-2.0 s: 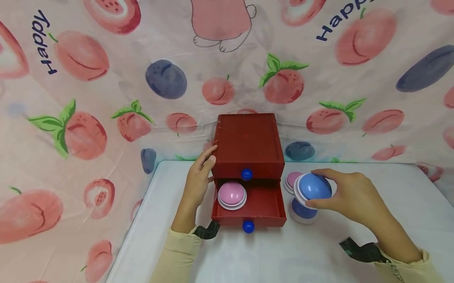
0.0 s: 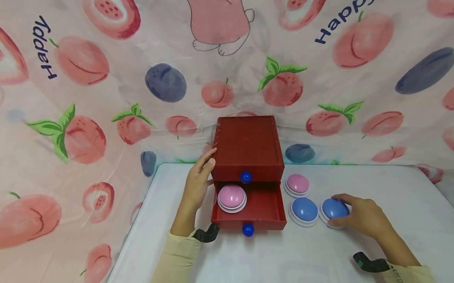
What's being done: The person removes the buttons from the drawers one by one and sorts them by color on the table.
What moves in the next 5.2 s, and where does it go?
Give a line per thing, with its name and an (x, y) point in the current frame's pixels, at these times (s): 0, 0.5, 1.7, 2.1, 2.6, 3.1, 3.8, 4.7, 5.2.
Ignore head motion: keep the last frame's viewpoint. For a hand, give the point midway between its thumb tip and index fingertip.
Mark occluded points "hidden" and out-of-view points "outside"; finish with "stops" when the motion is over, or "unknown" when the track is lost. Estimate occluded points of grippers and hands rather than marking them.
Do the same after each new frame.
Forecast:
pink round button: (231, 198) (231, 198) (231, 198) (230, 197) (233, 203) (243, 207) (251, 203) (288, 192) (316, 182)
right hand: (330, 210) (325, 204) (234, 199) (228, 197) (231, 202) (243, 206) (252, 203) (287, 192) (315, 182)

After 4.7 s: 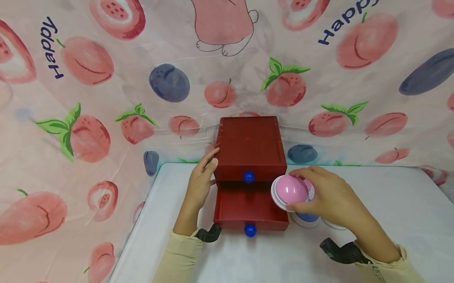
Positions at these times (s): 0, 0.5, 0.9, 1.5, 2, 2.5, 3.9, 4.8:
pink round button: (291, 192) (319, 182) (331, 180) (331, 183) (329, 184) stops
right hand: (289, 192) (318, 182) (330, 179) (331, 182) (329, 183) (325, 185) (291, 205) (270, 221)

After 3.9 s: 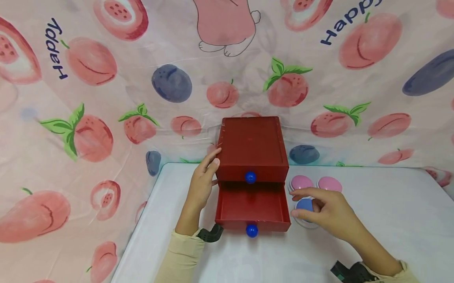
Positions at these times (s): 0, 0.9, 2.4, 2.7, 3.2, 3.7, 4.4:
red drawer with blue knob: (253, 216) (252, 214) (251, 199) (251, 199) (251, 194) (251, 188) (251, 188)
right hand: (293, 205) (272, 221) (252, 212) (249, 210) (249, 200) (249, 192) (249, 204)

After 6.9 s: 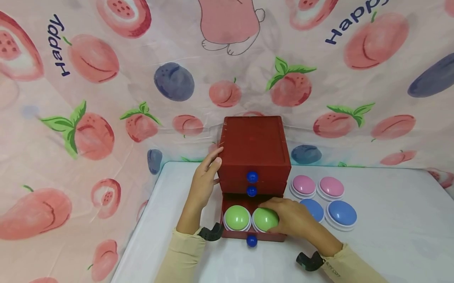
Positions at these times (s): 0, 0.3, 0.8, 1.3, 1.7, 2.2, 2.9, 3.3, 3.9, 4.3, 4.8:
green round button: (265, 219) (266, 220) (267, 214) (304, 215) (320, 239) (321, 246) stops
right hand: (263, 220) (264, 219) (265, 214) (301, 213) (317, 235) (315, 243) (314, 243) (308, 237) (258, 219) (241, 214) (233, 215)

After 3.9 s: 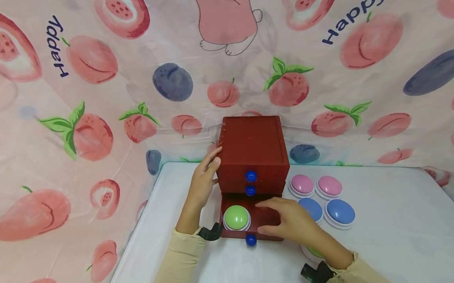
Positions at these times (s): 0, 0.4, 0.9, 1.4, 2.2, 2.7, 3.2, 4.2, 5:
green round button: (237, 218) (237, 218) (236, 218) (235, 218) (255, 214) (312, 211) (355, 238) (356, 248) hidden
right hand: (257, 218) (240, 213) (232, 214) (233, 216) (252, 211) (308, 208) (350, 233) (351, 243) (304, 227)

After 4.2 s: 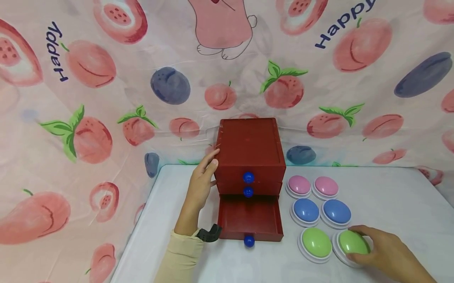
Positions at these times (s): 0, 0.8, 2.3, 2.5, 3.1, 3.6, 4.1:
red drawer with blue knob: (250, 226) (250, 226) (247, 209) (247, 208) (246, 208) (247, 207) (246, 200)
right hand: (347, 242) (301, 226) (261, 209) (261, 208) (246, 217) (245, 214) (246, 203)

